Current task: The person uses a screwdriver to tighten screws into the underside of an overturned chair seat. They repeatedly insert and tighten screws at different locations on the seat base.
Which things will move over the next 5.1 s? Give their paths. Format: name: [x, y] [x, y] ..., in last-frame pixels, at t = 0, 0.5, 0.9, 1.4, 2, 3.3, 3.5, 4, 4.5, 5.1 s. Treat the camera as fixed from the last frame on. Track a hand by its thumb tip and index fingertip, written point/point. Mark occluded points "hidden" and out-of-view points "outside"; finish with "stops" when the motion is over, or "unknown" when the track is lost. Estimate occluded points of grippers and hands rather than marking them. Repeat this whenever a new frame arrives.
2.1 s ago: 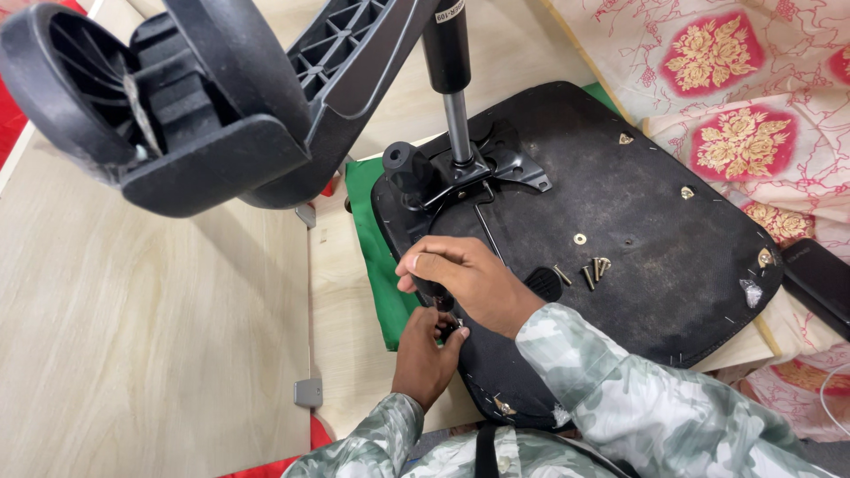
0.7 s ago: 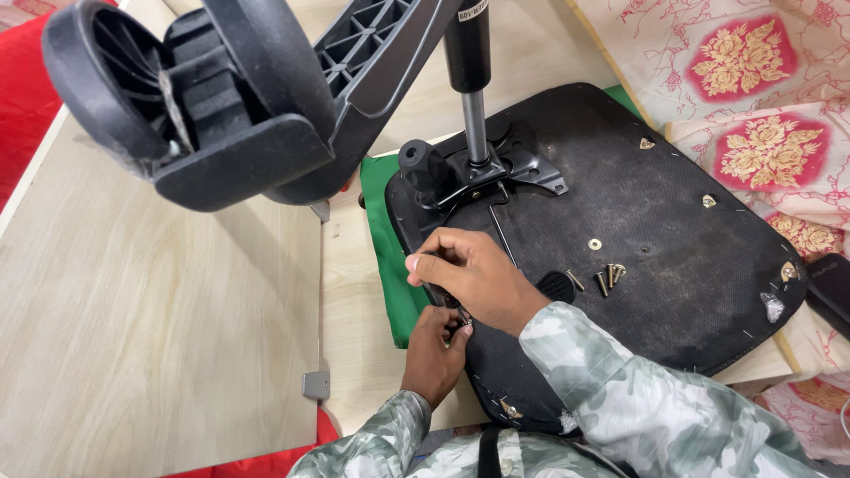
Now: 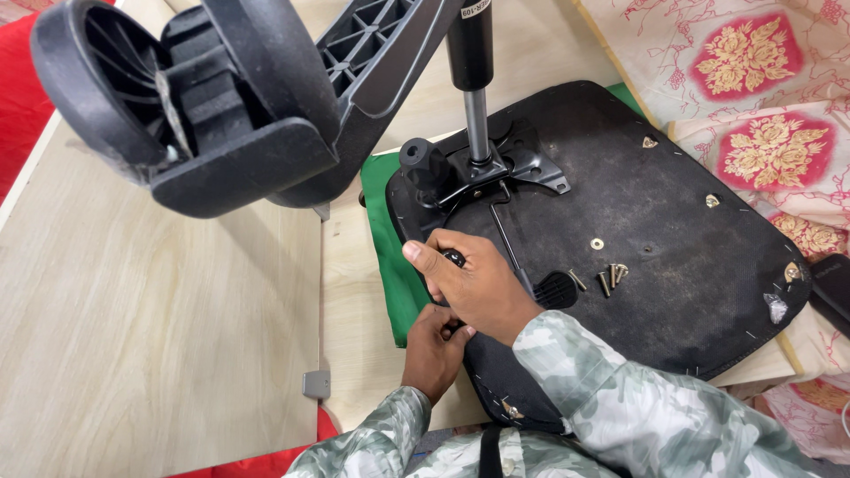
black-handled screwdriver: [453, 270] [445, 293] [436, 281] [453, 275] [456, 282] [450, 287] [453, 276] [452, 282] [450, 295] [461, 272]
right hand: [414, 251]/[429, 284] [421, 257]/[413, 279] [403, 281]/[420, 288] [422, 259]/[415, 275] [434, 249]/[430, 268] [417, 276]/[440, 269] [425, 277]/[439, 278] [445, 241]/[423, 260] [420, 268]/[437, 272] [427, 239]/[430, 271]

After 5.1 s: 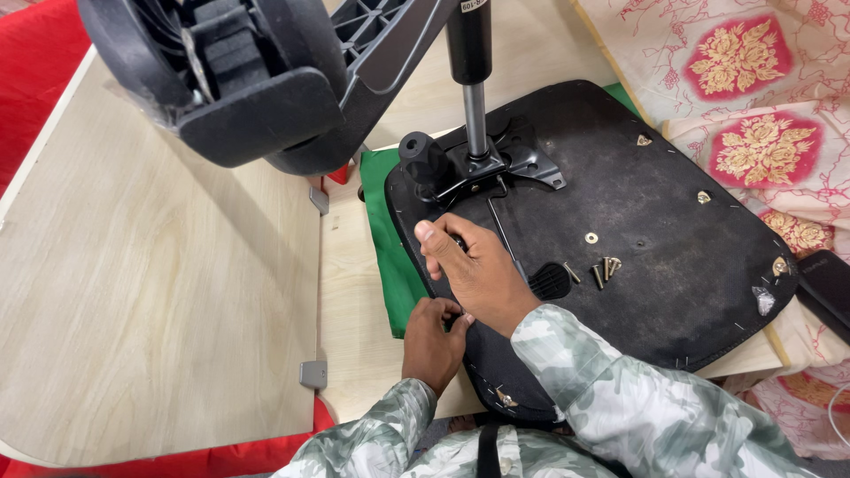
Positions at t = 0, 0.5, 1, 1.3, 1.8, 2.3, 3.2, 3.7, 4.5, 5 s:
black-handled screwdriver: [457, 262] [443, 285] [465, 269] [463, 270] [449, 267] [430, 266] [453, 269] [440, 282] [457, 269] [448, 279]
right hand: [424, 228]/[426, 261] [414, 268]/[417, 269] [434, 251]/[436, 278] [446, 226]/[439, 253] [413, 253]/[427, 253] [419, 221]/[404, 252] [413, 241]/[418, 272] [417, 263]/[415, 272] [449, 222]/[433, 251] [416, 254]/[429, 257]

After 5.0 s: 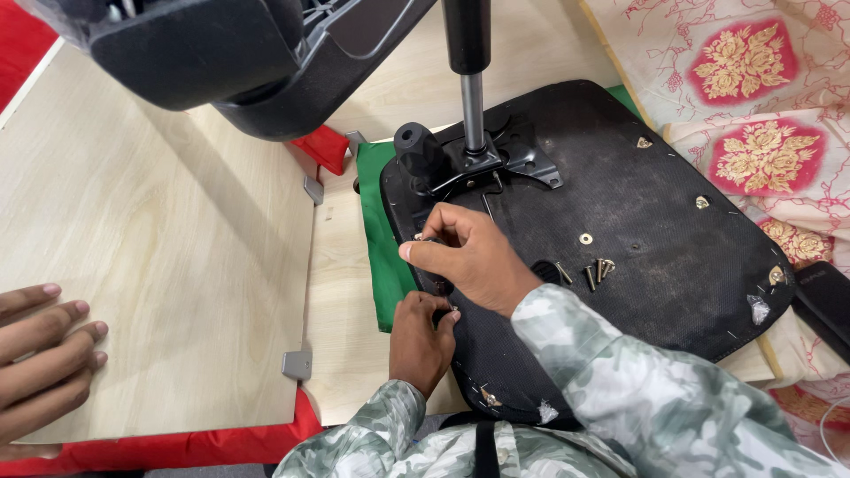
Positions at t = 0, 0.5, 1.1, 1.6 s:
black-handled screwdriver: [440, 276] [428, 262] [425, 271] [448, 262]
right hand: [407, 248]/[421, 252] [387, 235]/[403, 273] [393, 233]/[399, 258] [417, 228]/[418, 235]

